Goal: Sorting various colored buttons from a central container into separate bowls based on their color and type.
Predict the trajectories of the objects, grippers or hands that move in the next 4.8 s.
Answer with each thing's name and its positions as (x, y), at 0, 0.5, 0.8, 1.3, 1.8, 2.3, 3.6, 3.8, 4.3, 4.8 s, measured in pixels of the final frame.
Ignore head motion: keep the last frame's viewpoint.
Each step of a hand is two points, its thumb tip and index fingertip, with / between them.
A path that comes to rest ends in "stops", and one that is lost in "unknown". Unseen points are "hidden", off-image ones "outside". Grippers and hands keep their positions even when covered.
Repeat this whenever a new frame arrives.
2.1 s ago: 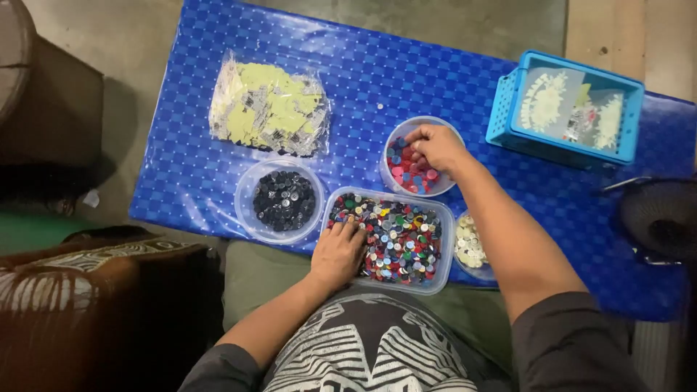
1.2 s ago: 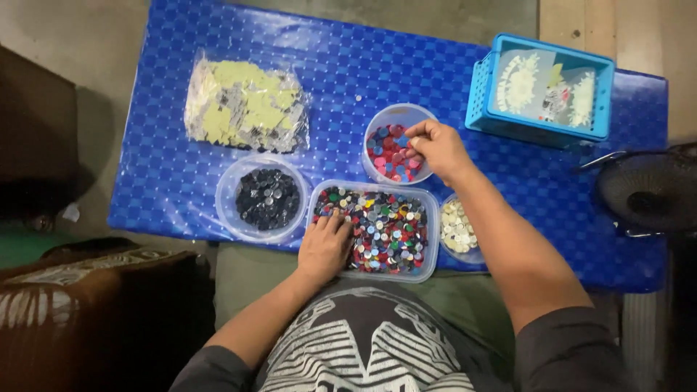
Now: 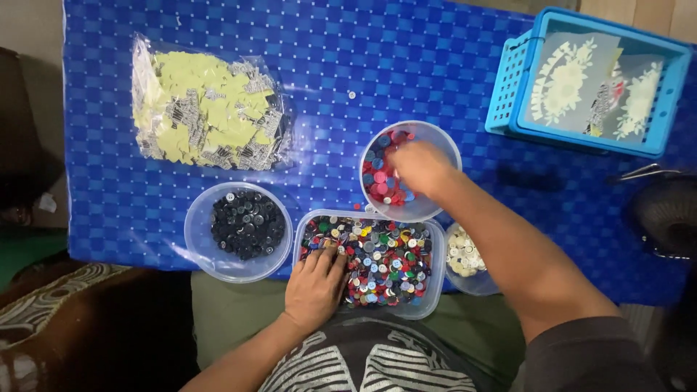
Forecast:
left hand: (347, 271)/(343, 254) (348, 270)/(345, 255) (347, 273)/(345, 255) (345, 272)/(345, 256) (345, 273)/(344, 256) (347, 271)/(346, 253) (350, 267)/(347, 250) (350, 270)/(347, 256) (349, 257)/(341, 259) (336, 259)/(339, 250)
right hand: (413, 173)/(407, 177) (401, 174)/(385, 182) (405, 151)/(397, 149) (449, 158)/(471, 133) (455, 174)/(456, 166) (400, 173)/(401, 171) (386, 188)/(391, 197) (394, 186)/(398, 178) (513, 264)/(513, 257) (522, 291)/(528, 286)

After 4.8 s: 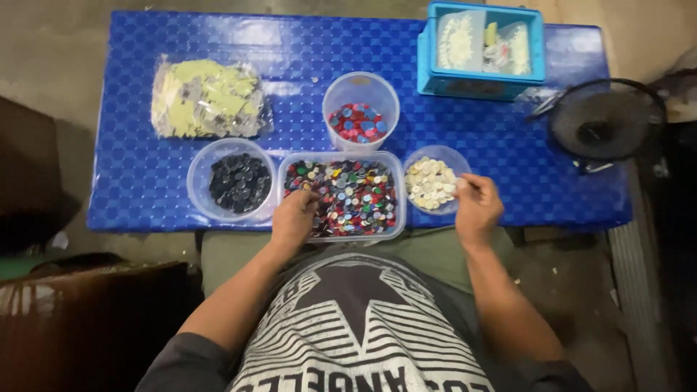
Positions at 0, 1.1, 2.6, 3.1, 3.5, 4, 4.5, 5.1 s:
left hand: (316, 206)/(317, 199) (333, 181)/(335, 179) (331, 201)/(326, 198) (317, 204)/(315, 200) (321, 203)/(319, 196) (305, 195)/(306, 182) (306, 194)/(307, 186) (317, 202)/(311, 205)
right hand: (463, 184)/(465, 176) (365, 213)/(366, 201) (356, 212)/(358, 212) (430, 180)/(427, 185) (420, 184)/(416, 179) (370, 196)/(367, 191) (351, 207)/(351, 206) (369, 199)/(370, 198)

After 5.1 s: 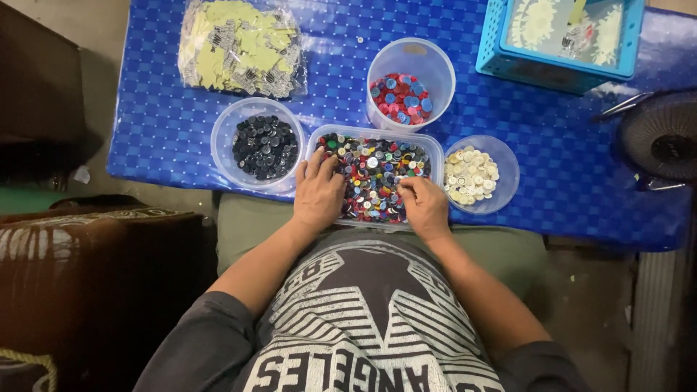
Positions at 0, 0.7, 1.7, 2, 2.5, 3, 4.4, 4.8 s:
left hand: (344, 181)/(337, 183) (344, 181)/(338, 184) (344, 181)/(340, 181) (331, 171)/(333, 161) (362, 182)/(364, 174) (345, 179)/(343, 166) (388, 198)/(383, 191) (379, 189)/(371, 186)
right hand: (400, 186)/(401, 184) (414, 180)/(409, 174) (408, 185)/(404, 169) (413, 184)/(407, 176) (406, 182)/(409, 178) (397, 186)/(400, 181) (390, 195)/(399, 197) (393, 194)/(398, 193)

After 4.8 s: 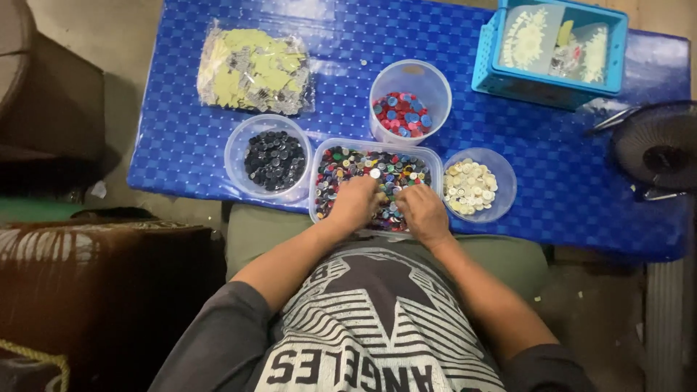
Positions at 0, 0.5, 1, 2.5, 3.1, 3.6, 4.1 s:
left hand: (382, 198)/(374, 196) (359, 185)/(352, 189) (279, 177)/(275, 169) (346, 187)/(344, 181) (348, 185)/(348, 179) (366, 178)/(366, 155) (349, 171)/(337, 156)
right hand: (394, 201)/(399, 201) (401, 191)/(403, 195) (372, 188)/(380, 188) (412, 171)/(417, 178) (444, 185)/(443, 182) (418, 190)/(420, 186) (406, 185)/(418, 165)

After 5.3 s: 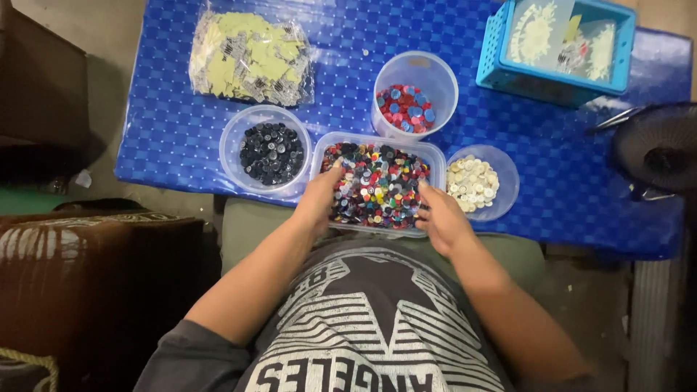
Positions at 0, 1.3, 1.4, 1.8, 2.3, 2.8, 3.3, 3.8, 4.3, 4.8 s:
handful of mixed colored buttons: (377, 196) (383, 183) (385, 183) (381, 184) hidden hidden hidden hidden hidden hidden
large white button: hidden hidden hidden hidden (374, 181) (374, 181) (374, 181) (374, 181) (421, 181) hidden
left hand: (340, 170)/(338, 178) (382, 149)/(365, 166) (384, 148)/(373, 168) (349, 146)/(343, 160) (345, 164)/(341, 170) (358, 162)/(353, 165) (369, 195)/(371, 175) (341, 170)/(342, 158) (333, 169)/(335, 159) (332, 184)/(331, 187)
right hand: (421, 181)/(425, 187) (410, 166)/(395, 169) (410, 164)/(392, 165) (440, 164)/(426, 167) (424, 176)/(425, 177) (396, 180)/(402, 171) (415, 193)/(411, 178) (372, 188)/(381, 175) (428, 178)/(428, 181) (468, 196)/(470, 189)

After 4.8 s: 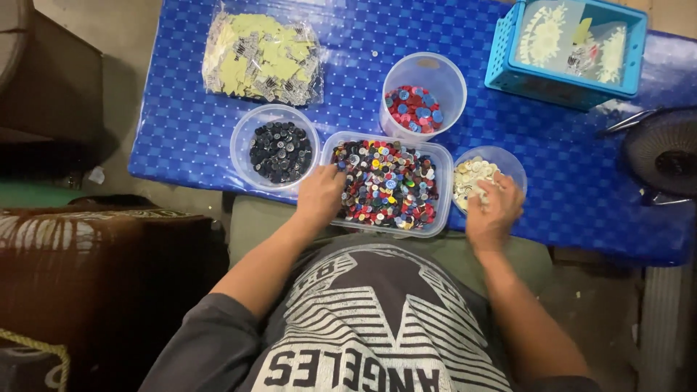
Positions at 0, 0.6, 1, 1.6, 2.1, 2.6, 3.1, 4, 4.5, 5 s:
left hand: (339, 182)/(337, 185) (341, 174)/(341, 176) (350, 171)/(347, 172) (295, 160)/(291, 154) (352, 182)/(353, 174) (351, 184)/(352, 176) (352, 179)/(350, 178) (349, 184)/(348, 178) (350, 172)/(348, 168) (359, 153)/(360, 155)
right hand: (474, 196)/(477, 189) (430, 195)/(431, 190) (417, 199)/(420, 193) (415, 197)/(418, 190) (396, 196)/(401, 193) (408, 188)/(404, 180) (413, 179)/(405, 175) (281, 135)/(290, 139) (436, 129)/(438, 113) (408, 192)/(411, 186)

